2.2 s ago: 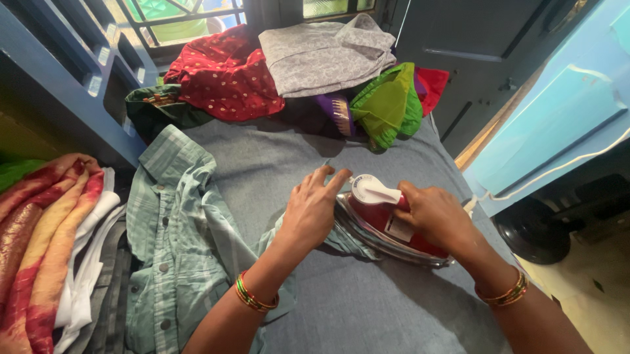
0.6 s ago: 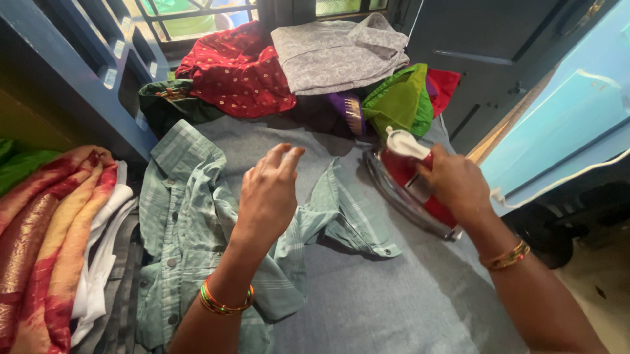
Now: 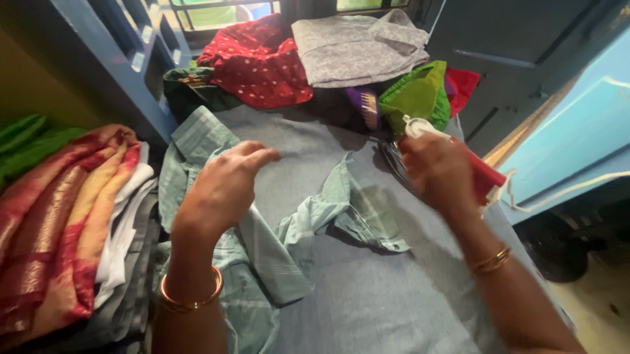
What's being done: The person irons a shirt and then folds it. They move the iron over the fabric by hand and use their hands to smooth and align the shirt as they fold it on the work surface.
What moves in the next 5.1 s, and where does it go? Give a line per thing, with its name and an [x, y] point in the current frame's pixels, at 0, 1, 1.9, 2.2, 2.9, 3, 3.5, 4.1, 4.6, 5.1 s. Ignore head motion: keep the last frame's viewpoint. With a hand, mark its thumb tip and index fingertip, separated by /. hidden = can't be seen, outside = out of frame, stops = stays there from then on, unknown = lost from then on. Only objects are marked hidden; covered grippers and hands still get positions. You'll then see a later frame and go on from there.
light green plaid shirt: [239, 236] [254, 223] [249, 225] [254, 222] [270, 234] [260, 232] [259, 230] [236, 226] [245, 229] [248, 226]
left hand: [243, 174]/[275, 154] [237, 188]/[240, 170] [312, 234]/[308, 237] [232, 189]/[239, 185] [245, 189]/[258, 175] [236, 185]/[241, 189] [233, 177]/[235, 183] [290, 213]/[284, 205] [364, 244]/[356, 236] [365, 235]/[352, 225]
right hand: [407, 158]/[408, 144] [449, 251]/[445, 233] [418, 242]/[433, 207] [474, 220]/[478, 200] [452, 213]/[461, 196] [455, 216]/[463, 202] [417, 240]/[423, 234] [403, 215]/[409, 203] [416, 236]/[414, 224] [407, 210]/[412, 204]

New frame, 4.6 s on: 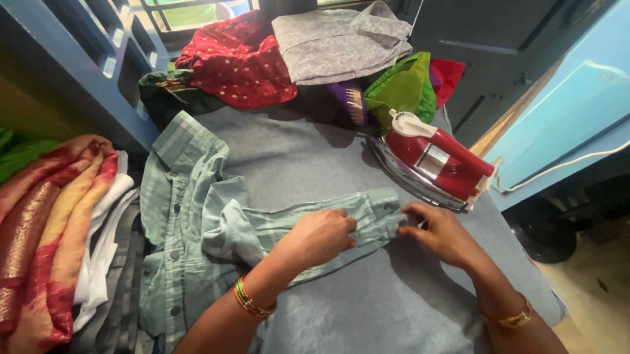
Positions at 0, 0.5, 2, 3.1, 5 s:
light green plaid shirt: [228, 236] [231, 232] [259, 239] [263, 238] [278, 246]
left hand: [353, 243]/[345, 235] [353, 233]/[341, 224] [283, 186]/[281, 174] [260, 170]/[268, 157] [222, 190]/[211, 188]
right hand: [404, 231]/[402, 219] [394, 206]/[399, 199] [579, 210]/[591, 210] [562, 268]/[566, 262] unknown

